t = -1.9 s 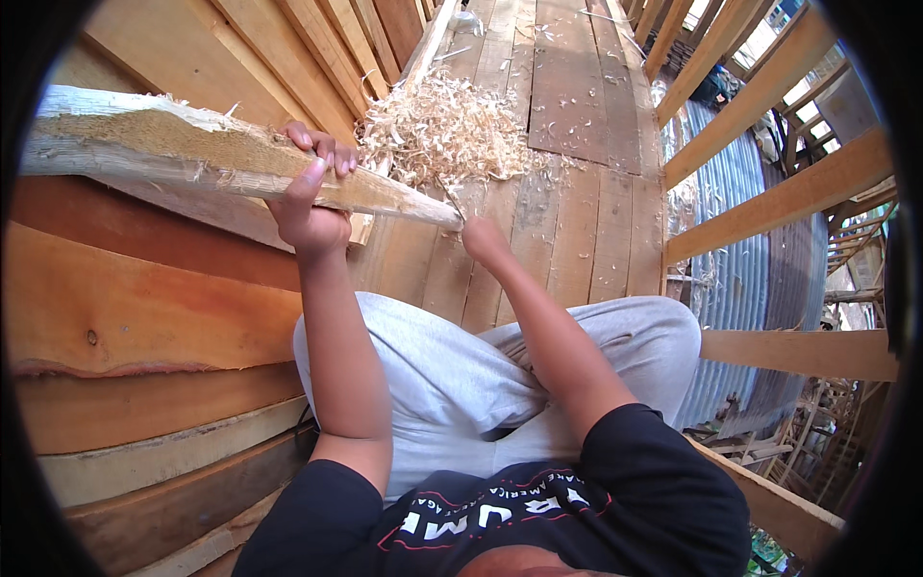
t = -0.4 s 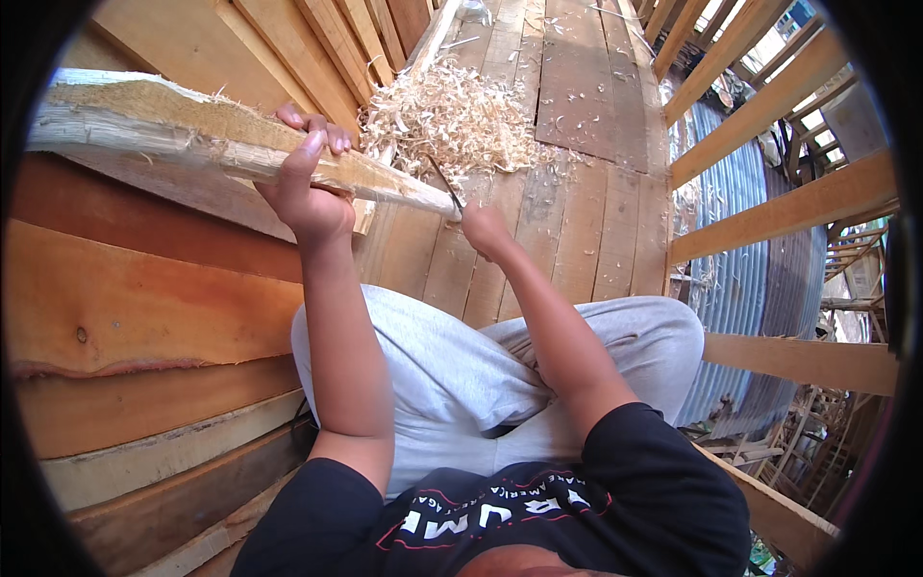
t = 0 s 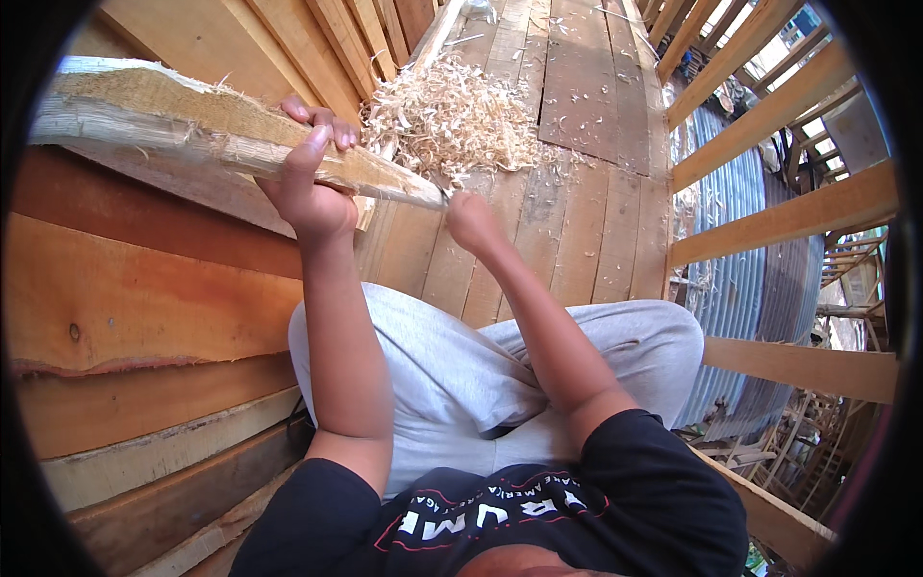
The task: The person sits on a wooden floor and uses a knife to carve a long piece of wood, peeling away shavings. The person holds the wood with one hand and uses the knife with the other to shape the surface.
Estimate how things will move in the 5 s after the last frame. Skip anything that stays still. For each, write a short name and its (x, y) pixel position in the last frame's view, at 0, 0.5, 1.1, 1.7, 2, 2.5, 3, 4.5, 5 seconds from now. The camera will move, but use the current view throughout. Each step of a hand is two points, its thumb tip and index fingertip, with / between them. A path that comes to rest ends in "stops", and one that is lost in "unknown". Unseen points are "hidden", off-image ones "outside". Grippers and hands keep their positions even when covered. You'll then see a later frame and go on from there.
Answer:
long pale piece of wood: (248, 138) (251, 135) (262, 130) (227, 161) (223, 182) (224, 189) (230, 191) (245, 225) (237, 223)
long-bladed carving knife: (444, 195) (445, 191) (479, 207) (467, 189) (490, 168) (476, 164) (488, 165) (536, 165) (498, 156)
left hand: (312, 141)/(297, 116) (312, 139)/(294, 117) (331, 131)/(315, 104) (285, 154)/(274, 133) (279, 164)/(262, 144) (294, 170)/(273, 152) (314, 173)/(290, 150) (229, 216)/(216, 183) (229, 208)/(215, 182)
right hand: (454, 209)/(456, 221) (454, 211)/(457, 221) (483, 219)/(488, 226) (474, 197)/(475, 220) (497, 184)/(494, 204) (487, 184)/(478, 207) (489, 177)/(496, 213) (533, 175)/(525, 202) (503, 179)/(512, 170)

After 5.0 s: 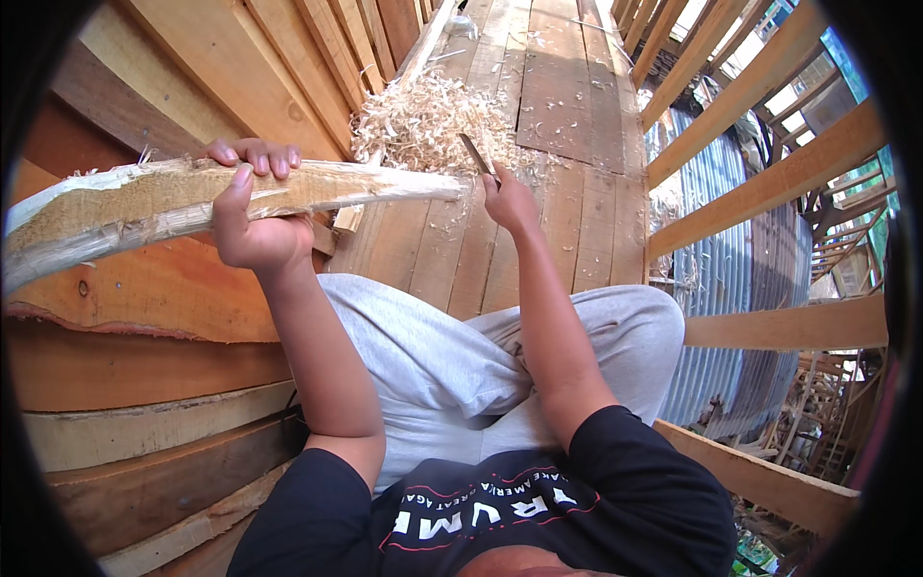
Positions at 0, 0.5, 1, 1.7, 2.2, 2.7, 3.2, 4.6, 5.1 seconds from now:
long pale piece of wood: (245, 193) (243, 195) (242, 188) (247, 197) (241, 200) (233, 203) (234, 202) (236, 200) (247, 150)
long-bladed carving knife: (479, 160) (456, 169) (466, 160) (503, 166) (468, 181) (467, 236) (511, 228) (494, 191) (439, 197)
left hand: (240, 179)/(229, 159) (237, 179)/(223, 161) (253, 174)/(239, 155) (227, 186)/(215, 166) (219, 188)/(206, 169) (203, 196)/(194, 176) (208, 193)/(201, 173) (227, 190)/(217, 166) (298, 158)/(283, 134)
right hand: (484, 181)/(493, 173) (466, 189)/(460, 202) (465, 176)/(467, 204) (498, 176)/(497, 202) (477, 192)/(484, 192) (496, 234)/(494, 221) (544, 229)/(540, 216) (518, 200)/(524, 194) (442, 216)/(447, 235)

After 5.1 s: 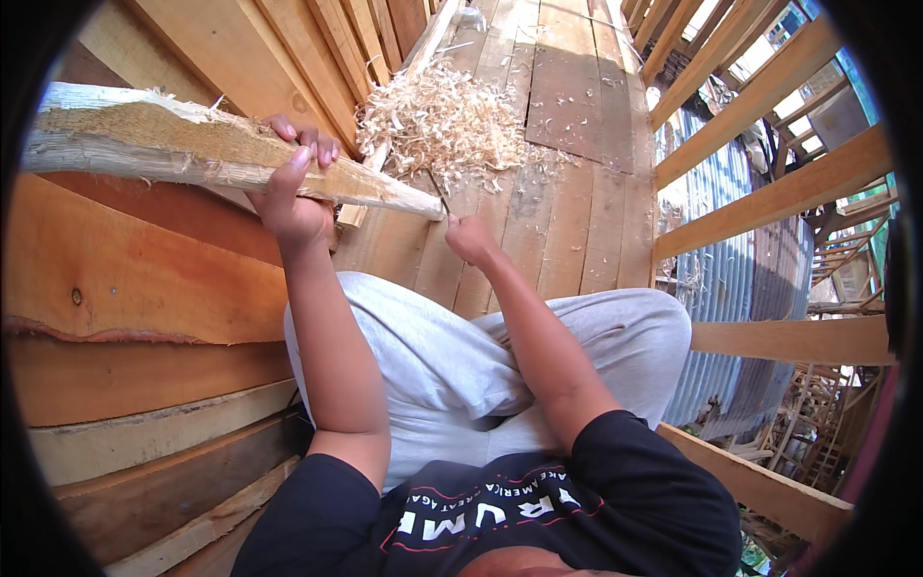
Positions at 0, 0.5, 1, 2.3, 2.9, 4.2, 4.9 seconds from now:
long pale piece of wood: (242, 153) (223, 152) (237, 125) (275, 146) (277, 138) (285, 146) (289, 142)
long-bladed carving knife: (440, 195) (402, 183) (467, 184) (425, 174) (429, 170) (411, 155) (458, 177)
left hand: (297, 161)/(281, 135) (280, 174)/(275, 136) (316, 152)/(289, 82) (301, 102)/(293, 114) (304, 100)/(308, 108) (308, 113)/(318, 117) (309, 122)/(318, 121)
right hand: (443, 215)/(448, 234) (423, 210)/(431, 227) (476, 199)/(486, 218) (431, 183)/(437, 220) (443, 181)/(447, 219) (445, 189)/(451, 222) (472, 192)/(482, 226)

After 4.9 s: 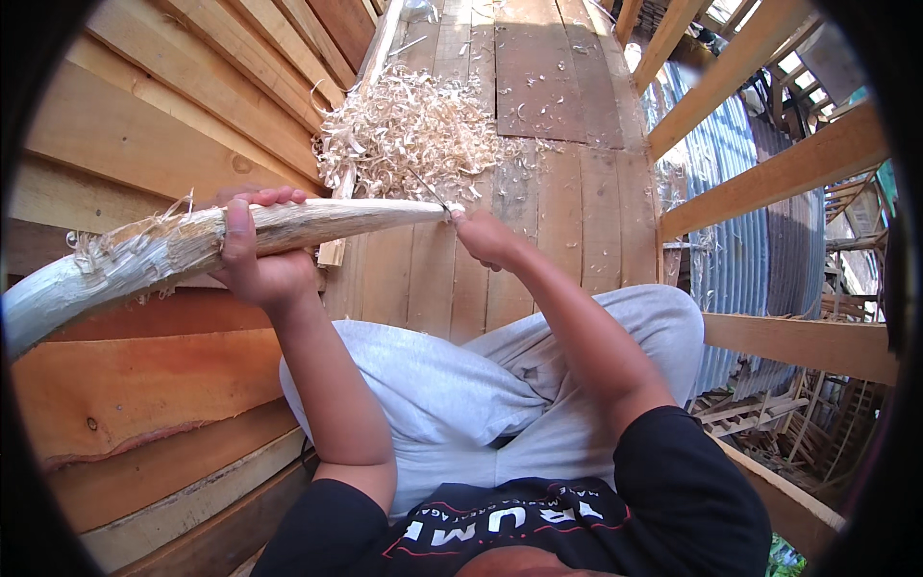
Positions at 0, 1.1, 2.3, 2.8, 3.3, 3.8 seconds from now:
long-bladed carving knife: (434, 193) (380, 206) (414, 202) (422, 202) (388, 186) (388, 183)
left hand: (230, 214)/(245, 202) (211, 225)/(225, 205) (258, 239)/(250, 218) (265, 245)/(255, 223) (233, 225)/(233, 208) (235, 242)/(243, 221)
right hand: (452, 208)/(469, 242) (399, 221)/(426, 261) (409, 215)/(428, 259) (433, 212)/(445, 245) (416, 210)/(437, 248) (418, 211)/(439, 251)

